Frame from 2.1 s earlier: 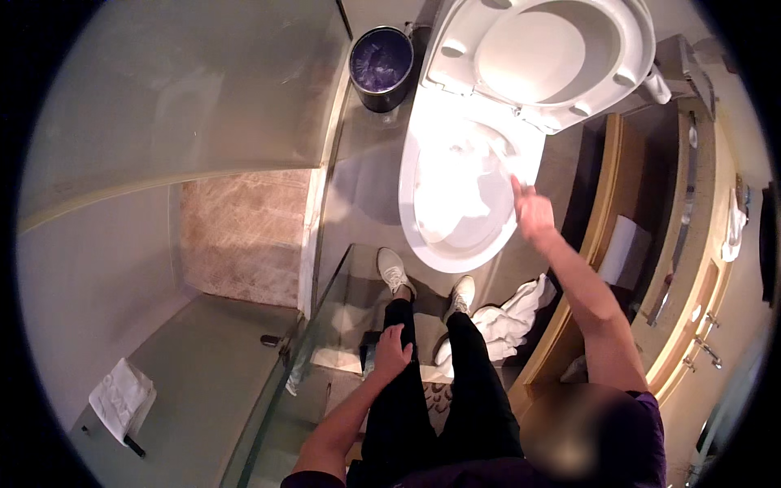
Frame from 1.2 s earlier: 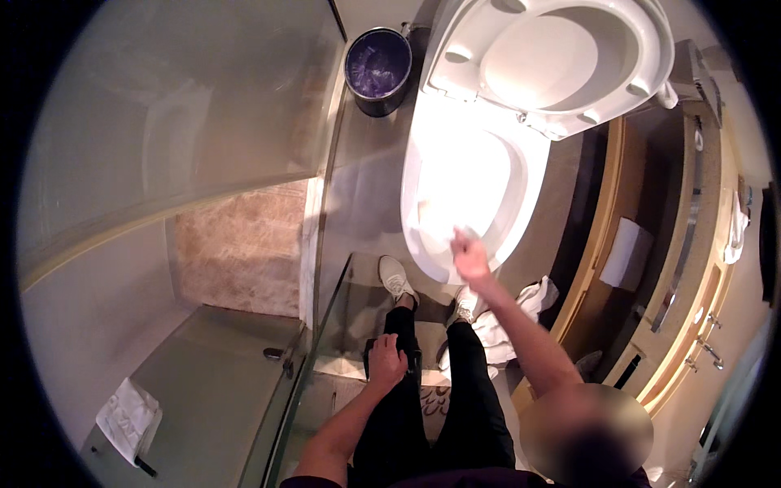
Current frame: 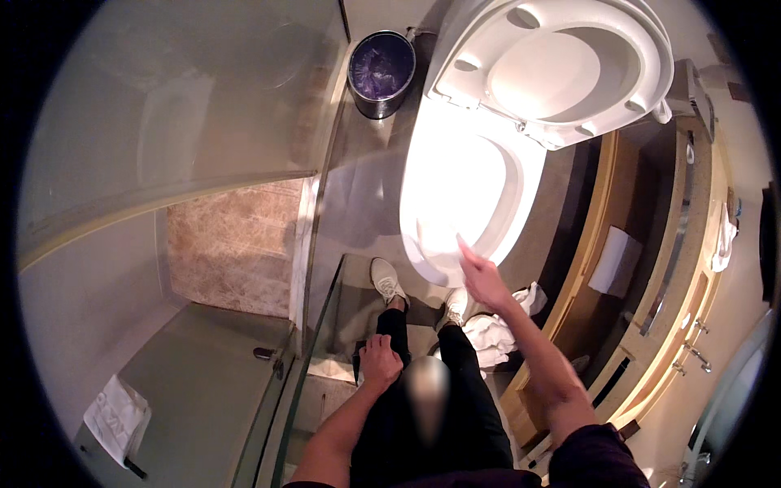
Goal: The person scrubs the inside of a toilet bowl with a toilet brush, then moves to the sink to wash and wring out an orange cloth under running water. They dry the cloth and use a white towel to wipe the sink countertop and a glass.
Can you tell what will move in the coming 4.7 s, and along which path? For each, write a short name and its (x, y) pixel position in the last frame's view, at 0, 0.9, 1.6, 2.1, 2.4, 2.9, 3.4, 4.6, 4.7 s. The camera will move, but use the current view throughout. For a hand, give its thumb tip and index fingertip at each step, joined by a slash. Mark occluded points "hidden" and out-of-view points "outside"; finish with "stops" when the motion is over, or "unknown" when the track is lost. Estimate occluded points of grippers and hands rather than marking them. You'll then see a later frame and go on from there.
white toilet brush: (444, 217) (450, 197) (521, 177) (465, 228) (476, 241) (485, 146) (524, 149) (445, 247) (460, 203)
left hand: (392, 352)/(387, 339) (391, 354)/(389, 341) (386, 347)/(383, 335) (392, 350)/(390, 340) (402, 352)/(398, 341) (435, 342)/(433, 329) (467, 324)/(465, 315) (402, 356)/(403, 349) (404, 354)/(404, 348)
right hand: (465, 258)/(455, 252) (470, 219)/(462, 215) (536, 222)/(535, 217) (485, 282)/(484, 248) (508, 287)/(495, 256) (532, 193)/(510, 160) (547, 204)/(543, 161) (454, 297)/(459, 261) (467, 253)/(473, 215)

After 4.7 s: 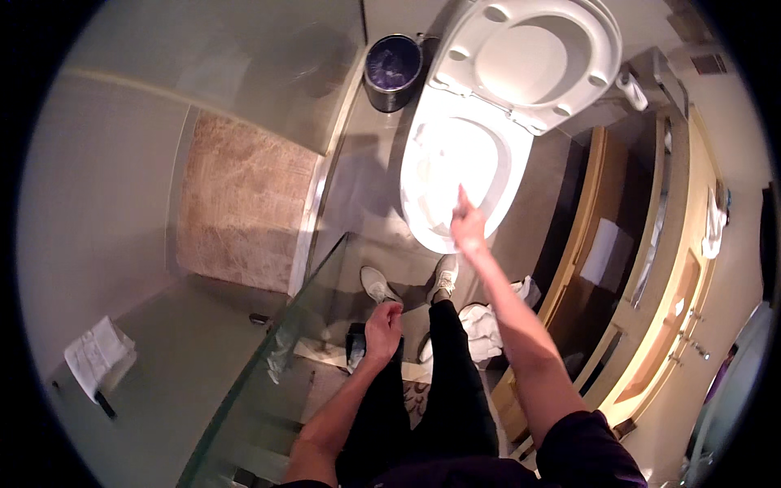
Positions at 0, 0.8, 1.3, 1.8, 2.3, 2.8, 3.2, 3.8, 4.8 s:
white toilet brush: (451, 171) (492, 270) (468, 154) (516, 183) (463, 208) (435, 158) (436, 193) (514, 253) (471, 149)
left hand: (396, 313)/(397, 307) (391, 307)/(392, 301) (410, 309)/(408, 303) (419, 304)/(416, 299) (413, 312)/(409, 306) (421, 305)/(420, 300) (424, 303)/(423, 298) (438, 306)/(437, 302) (426, 292)/(425, 287)
right hand: (457, 215)/(463, 182) (519, 317)/(505, 290) (482, 160)/(483, 166) (541, 200)/(530, 183) (493, 240)/(484, 217) (464, 201)/(456, 169) (475, 234)/(457, 204) (549, 289)/(529, 268) (491, 170)/(486, 154)

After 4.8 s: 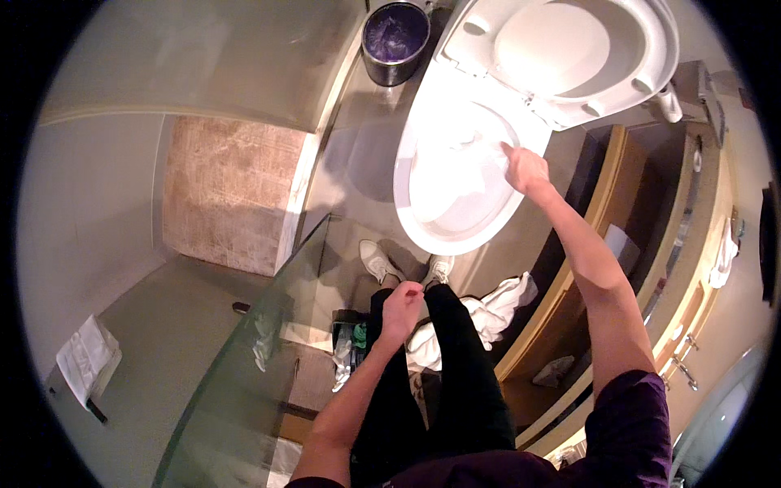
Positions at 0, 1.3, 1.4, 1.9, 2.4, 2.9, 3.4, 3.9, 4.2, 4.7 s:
white toilet brush: (486, 137) (470, 241) (506, 216) (476, 246) (474, 235) (503, 183) (476, 221) (580, 193) (658, 131) (573, 54)
left hand: (420, 295)/(419, 289) (402, 280)/(404, 273) (402, 284)/(404, 278) (394, 284)/(396, 278) (422, 275)/(422, 268) (451, 274)/(451, 268) (452, 275)/(451, 268) (475, 262)/(470, 255) (497, 251)/(493, 243) (478, 229)/(476, 220)
right hand: (507, 165)/(502, 144) (504, 261)/(497, 249) (535, 237)/(529, 225) (504, 261)/(501, 246) (499, 280)/(491, 247) (526, 235)/(518, 203) (497, 277)/(491, 246) (591, 261)/(602, 235) (658, 205)/(672, 177) (630, 117)/(607, 73)

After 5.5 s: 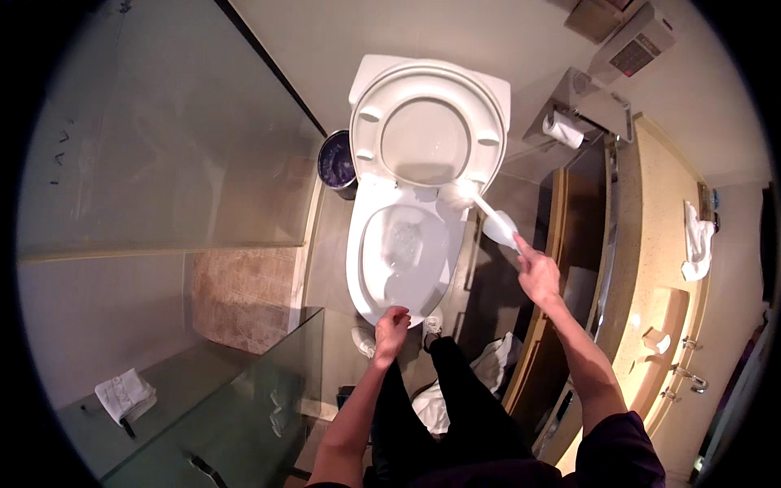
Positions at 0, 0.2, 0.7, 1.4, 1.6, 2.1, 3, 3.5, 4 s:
white toilet brush: (493, 220) (520, 197) (400, 156) (485, 232) (508, 219) (566, 211) (439, 192) (503, 261) (454, 257)
white toilet seat ring: (425, 142) (425, 142) (425, 142) (425, 142) (425, 142) (418, 167) (403, 236) (397, 264) (397, 264)
white toilet lid: (426, 132) (426, 132) (426, 132) (426, 132) (426, 132) (419, 141) (401, 266) (410, 206) (434, 139)
left hand: (405, 317)/(405, 311) (404, 315)/(404, 308) (391, 322)/(391, 316) (358, 162)/(339, 145) (363, 84)/(358, 87) (345, 130)/(359, 139) (355, 321)/(352, 322) (343, 172)/(354, 191) (354, 204)/(340, 186)
right hand: (524, 262)/(515, 235) (552, 253)/(548, 223) (469, 195)/(439, 170) (517, 270)/(505, 243) (541, 265)/(532, 237) (586, 295)/(593, 260) (478, 226)/(459, 201) (515, 311)/(516, 281) (452, 302)/(462, 281)

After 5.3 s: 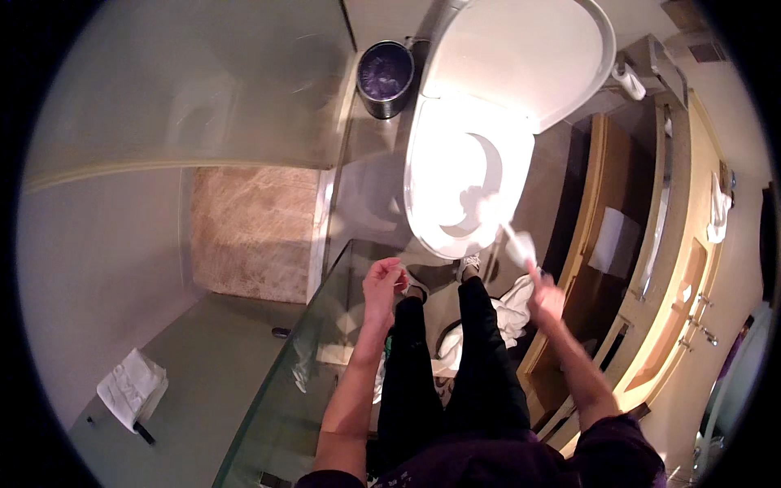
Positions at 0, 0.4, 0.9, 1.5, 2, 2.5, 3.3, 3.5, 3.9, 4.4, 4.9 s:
white toilet brush: (512, 238) (528, 197) (535, 172) (440, 178) (520, 237) (600, 118) (566, 145) (605, 111) (550, 131) (580, 228) (530, 255)
white toilet seat ring: (464, 183) (464, 183) (464, 183) (464, 183) (464, 183) (464, 183) (464, 183) (464, 183) (461, 180) (463, 180) (568, 85)
left hand: (393, 269)/(395, 262) (400, 268)/(402, 263) (405, 267)/(407, 262) (406, 266)/(407, 261) (415, 260)/(416, 256) (431, 240)/(432, 234) (454, 241)/(447, 226) (445, 255)/(442, 234) (446, 270)/(445, 237) (452, 280)/(458, 236) (582, 72)/(604, 28)
right hand: (536, 289)/(528, 260) (554, 243)/(541, 212) (557, 220)/(551, 192) (459, 243)/(456, 209) (541, 288)/(533, 262) (601, 178)/(610, 154) (583, 187)/(582, 164) (618, 167)/(620, 144) (571, 179)/(571, 153) (596, 286)/(602, 258) (540, 305)/(547, 280)

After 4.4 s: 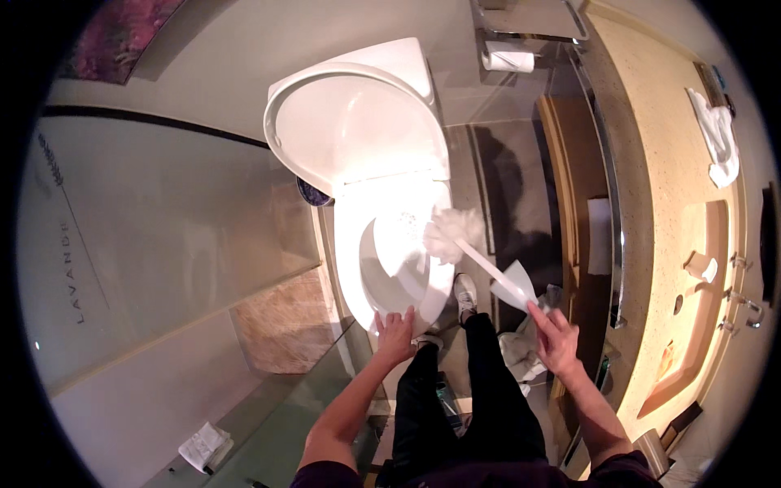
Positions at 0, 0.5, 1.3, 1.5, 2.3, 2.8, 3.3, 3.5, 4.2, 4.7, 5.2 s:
white toilet brush: (500, 276) (461, 315) (415, 287) (412, 284) (426, 235) (411, 248) (384, 249) (419, 315) (416, 241) (407, 306) (425, 303)
white toilet seat ring: (393, 259) (366, 169) (362, 153) stops
left hand: (411, 345)/(407, 307) (330, 178)/(307, 118) (349, 74)/(342, 73) (355, 81)/(342, 84) (358, 72)/(349, 70) (346, 62)/(344, 61) (356, 67)/(354, 67) (356, 68)/(354, 68) (352, 73)/(351, 71) (321, 277)/(316, 273) (375, 322)/(372, 318)
right hand: (543, 330)/(531, 304) (486, 359)/(483, 336) (423, 339)/(419, 310) (422, 332)/(416, 302) (438, 270)/(440, 246) (415, 283)/(419, 260) (395, 268)/(391, 270) (432, 329)/(430, 312) (428, 262)/(429, 242) (430, 335)/(431, 318) (445, 337)/(439, 314)

